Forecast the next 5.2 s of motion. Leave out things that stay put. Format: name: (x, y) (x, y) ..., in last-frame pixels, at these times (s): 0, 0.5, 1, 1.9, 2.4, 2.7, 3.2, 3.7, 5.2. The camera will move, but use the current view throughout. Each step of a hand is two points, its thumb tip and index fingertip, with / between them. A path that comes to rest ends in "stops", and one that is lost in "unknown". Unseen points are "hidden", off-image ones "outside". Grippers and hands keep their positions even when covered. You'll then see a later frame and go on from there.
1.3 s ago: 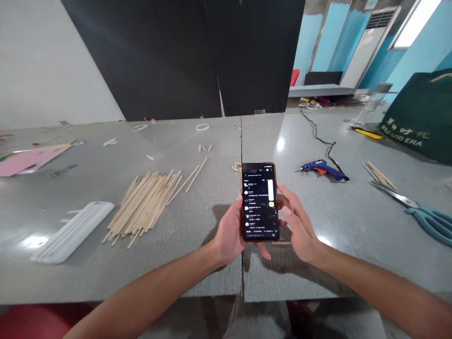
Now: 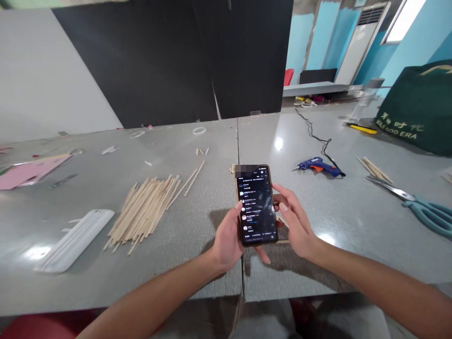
left hand: (244, 200)/(268, 199) (258, 219)/(266, 207) (248, 210)/(273, 209) (252, 205)/(270, 207) (257, 225)/(265, 215) (246, 203)/(272, 208) (248, 206)/(271, 208) (246, 206)/(270, 206) (244, 205)/(271, 207)

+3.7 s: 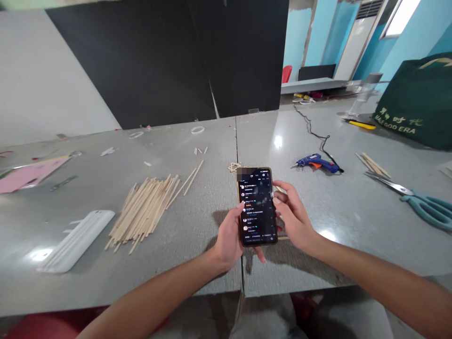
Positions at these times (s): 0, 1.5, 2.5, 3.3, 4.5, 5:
left hand: (245, 203)/(269, 203) (243, 202)/(270, 204) (241, 200)/(267, 202) (241, 201)/(267, 204) (252, 226)/(256, 215) (251, 217)/(264, 213)
right hand: (273, 198)/(269, 185) (271, 199)/(269, 185) (265, 216)/(265, 182) (270, 212)/(265, 181) stops

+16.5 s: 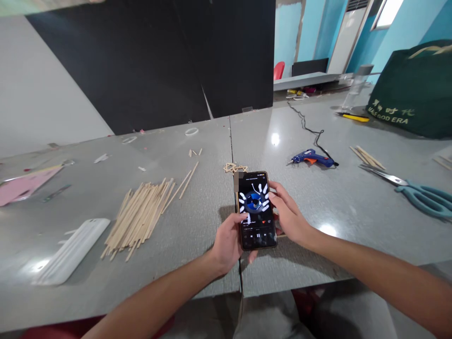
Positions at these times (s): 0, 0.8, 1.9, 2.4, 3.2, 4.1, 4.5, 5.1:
left hand: (249, 213)/(270, 215) (250, 213)/(272, 215) (248, 218)/(268, 219) (249, 228)/(255, 225) (249, 222)/(257, 223) (250, 220)/(265, 219) (253, 224)/(263, 216) (270, 227)/(265, 219)

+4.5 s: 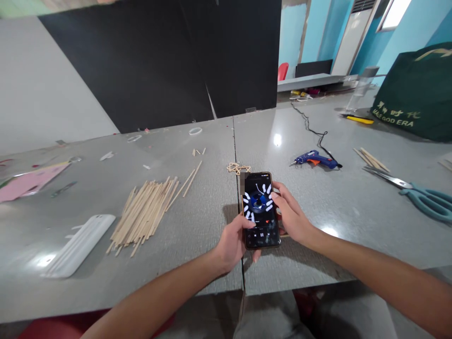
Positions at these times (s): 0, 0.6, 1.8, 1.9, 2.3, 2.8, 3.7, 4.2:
left hand: (257, 224)/(266, 216) (274, 226)/(267, 219) (256, 223)/(263, 223) (256, 222)/(266, 219) (260, 220)/(264, 217) (264, 224)/(263, 219) (253, 224)/(264, 218) (274, 229)/(266, 222)

